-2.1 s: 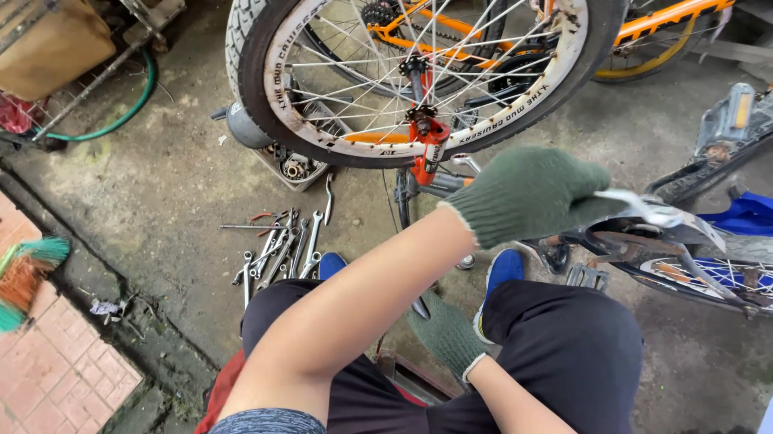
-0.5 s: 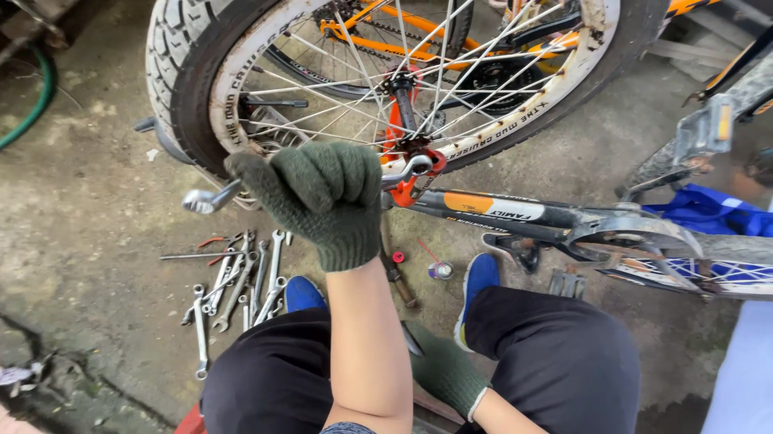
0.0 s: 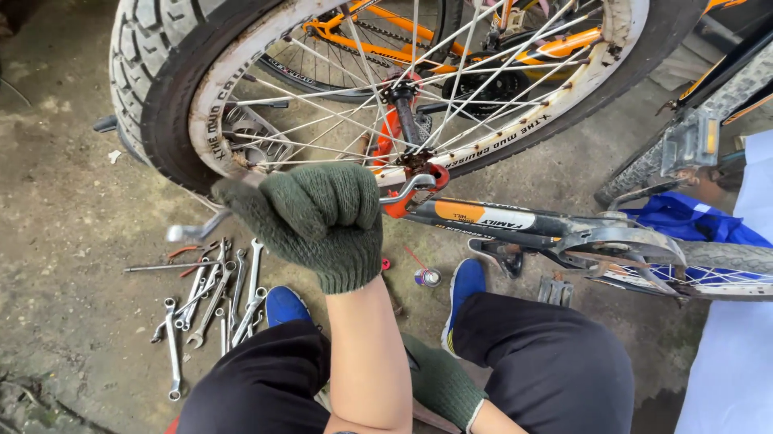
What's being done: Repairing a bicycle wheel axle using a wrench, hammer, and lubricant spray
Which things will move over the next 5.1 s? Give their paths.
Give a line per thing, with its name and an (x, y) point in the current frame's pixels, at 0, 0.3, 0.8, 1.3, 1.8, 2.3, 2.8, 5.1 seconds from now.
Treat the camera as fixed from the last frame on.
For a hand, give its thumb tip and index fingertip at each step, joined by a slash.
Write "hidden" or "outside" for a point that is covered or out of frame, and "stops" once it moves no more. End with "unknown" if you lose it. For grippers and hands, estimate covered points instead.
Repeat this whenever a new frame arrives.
long silver offset ring wrench: (308, 205) (323, 211) (318, 232) (332, 258) (310, 280) (309, 280) (337, 269) (274, 251)
dark-handled hammer: (411, 359) (404, 353) (391, 341) (426, 364) (359, 363) (337, 392) (322, 369) (429, 322)
left hand: (252, 181)/(310, 218) (258, 203)/(317, 237) (265, 212)/(317, 253) (199, 296)/(195, 277) (210, 321)/(203, 297) (220, 317)/(212, 295) (240, 306)/(229, 282) (286, 268)/(279, 259)

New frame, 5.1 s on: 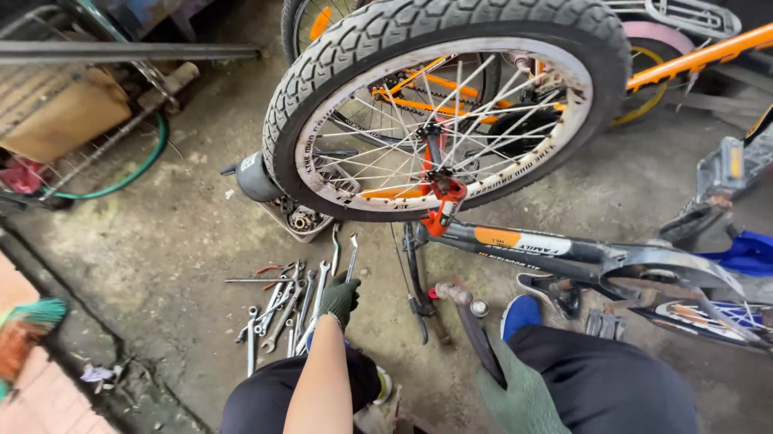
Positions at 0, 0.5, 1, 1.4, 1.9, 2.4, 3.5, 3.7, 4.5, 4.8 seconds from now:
long silver offset ring wrench: (350, 268) (375, 303) (402, 322) (410, 303) (417, 245) (418, 273) (409, 233) stops
dark-handled hammer: (475, 332) (511, 338) (517, 341) (518, 342) (517, 335) (517, 335) (519, 331) (514, 331) (500, 337) (491, 340)
left hand: (358, 283)/(353, 276) (369, 349)/(366, 321) (391, 387)/(388, 346) (394, 359)/(394, 322) (389, 297)/(394, 263) (402, 299)/(396, 272) (369, 254)/(378, 238) (366, 251)/(374, 236) (378, 253)/(360, 258) (380, 252)/(364, 255)
right hand: (483, 384)/(493, 341) (506, 384)/(523, 340) (509, 387)/(526, 345) (510, 385)/(526, 344) (511, 371)/(526, 338) (511, 364)/(525, 335) (508, 370)/(523, 339) (510, 362)/(521, 335) (496, 371)/(510, 337) (488, 378)/(502, 339)

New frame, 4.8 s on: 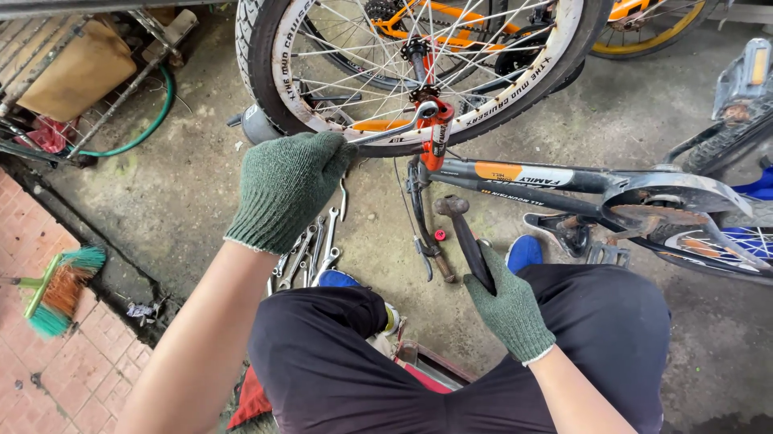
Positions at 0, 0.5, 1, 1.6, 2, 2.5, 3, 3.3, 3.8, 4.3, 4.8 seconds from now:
long silver offset ring wrench: (372, 137) (368, 133) (356, 133) (347, 134) (353, 136) (356, 140) stops
dark-handled hammer: (467, 244) (467, 244) (469, 222) (359, 148) (361, 144) (339, 175) (347, 184) (356, 149) (357, 147) (374, 145) (366, 172)
left hand: (343, 156)/(330, 162) (334, 142)/(338, 125) (283, 154)/(282, 141) (291, 174)/(277, 147) (293, 175)/(277, 150) (295, 178)/(281, 155) (300, 179)/(285, 155) (300, 180)/(286, 155) (301, 178)/(287, 154) (302, 180)/(290, 156) (301, 182)/(293, 159)
right hand: (464, 276)/(479, 243) (467, 279)/(479, 246) (460, 269)/(478, 219) (377, 233)/(379, 154) (362, 225)/(372, 152) (350, 241)/(362, 173) (361, 236)/(377, 169) (355, 232)/(378, 150) (358, 231)/(368, 155) (368, 229)/(378, 157) (375, 237)/(387, 173)

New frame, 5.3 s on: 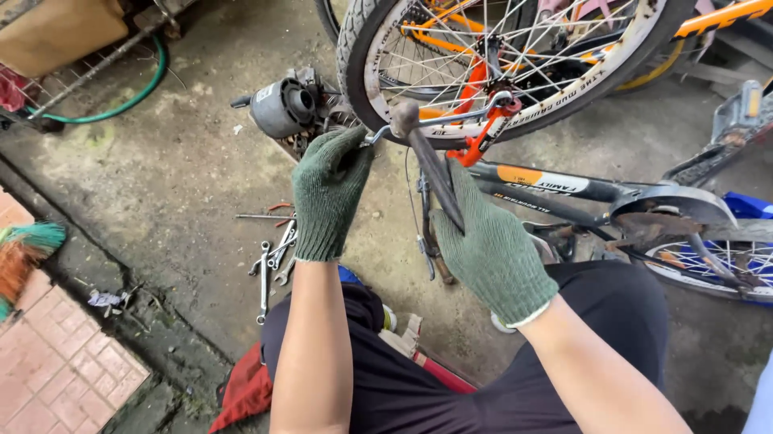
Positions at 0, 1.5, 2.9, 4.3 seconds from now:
dark-handled hammer: (430, 165) (430, 154) (449, 152) (438, 170)
left hand: (366, 152)/(359, 127) (368, 159)/(364, 138) (372, 148)/(386, 148) (382, 154)/(399, 159)
right hand: (441, 219)/(458, 157) (437, 208)/(446, 149) (456, 217)/(475, 157) (452, 228)/(464, 171)

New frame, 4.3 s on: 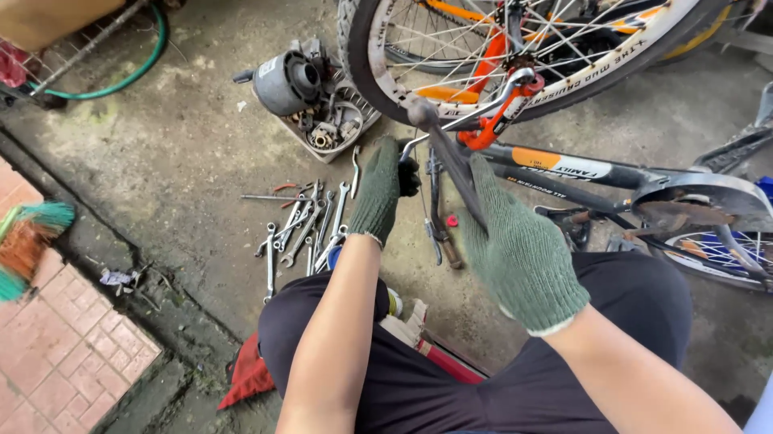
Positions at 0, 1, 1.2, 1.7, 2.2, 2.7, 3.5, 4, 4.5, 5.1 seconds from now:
long silver offset ring wrench: (459, 122) (462, 130) (466, 132) (481, 126) (488, 132) (494, 139) (644, 20) (491, 42) (466, 61) (433, 64)
dark-handled hammer: (452, 163) (439, 181) (460, 187) (536, 219) (577, 234) (584, 228) (616, 229) (582, 231) (533, 239) (413, 223)
left hand: (393, 144)/(410, 148) (407, 163)/(422, 168) (421, 162)/(422, 163) (464, 165)/(449, 151) (497, 172)/(486, 164) (541, 171)/(522, 152) outside outside/(489, 64) (405, 46)/(422, 70) (447, 63)/(448, 33)
right hand: (465, 225)/(480, 165) (457, 232)/(469, 188) (476, 225)/(479, 192) (529, 260)/(553, 218) (560, 277)/(588, 238) (565, 269)/(597, 239) (587, 267)/(622, 240) (563, 269)/(589, 235) (528, 279)/(543, 246) (438, 256)/(437, 235)

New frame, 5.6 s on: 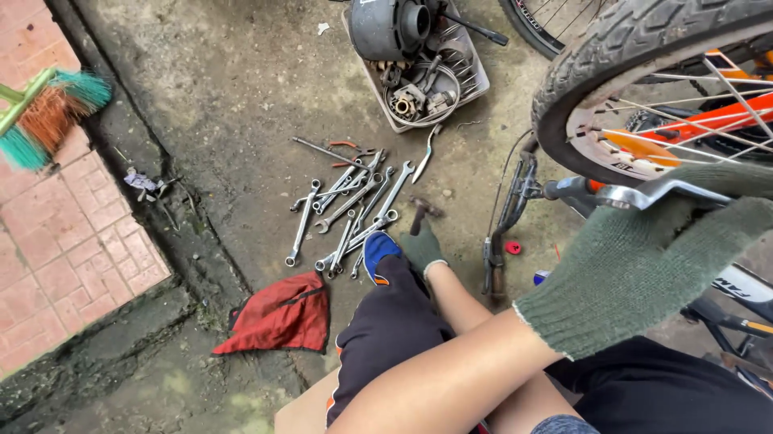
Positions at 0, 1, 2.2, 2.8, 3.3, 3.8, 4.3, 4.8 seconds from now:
long silver offset ring wrench: (713, 195) (630, 208) (633, 225) (651, 234) (687, 227) outside outside outside
dark-handled hammer: (419, 221) (437, 294) stops
left hand: (728, 244)/(768, 205) (655, 203)/(654, 188) (623, 220)/(639, 227) (642, 243)/(655, 246) (759, 266)/outside (762, 249)/outside (732, 264)/outside (738, 260)/outside
right hand: (394, 240)/(398, 234) (670, 280)/(666, 237) (524, 242)/(519, 231) (535, 231)/(532, 218) (606, 238)/(606, 223) outside outside unknown

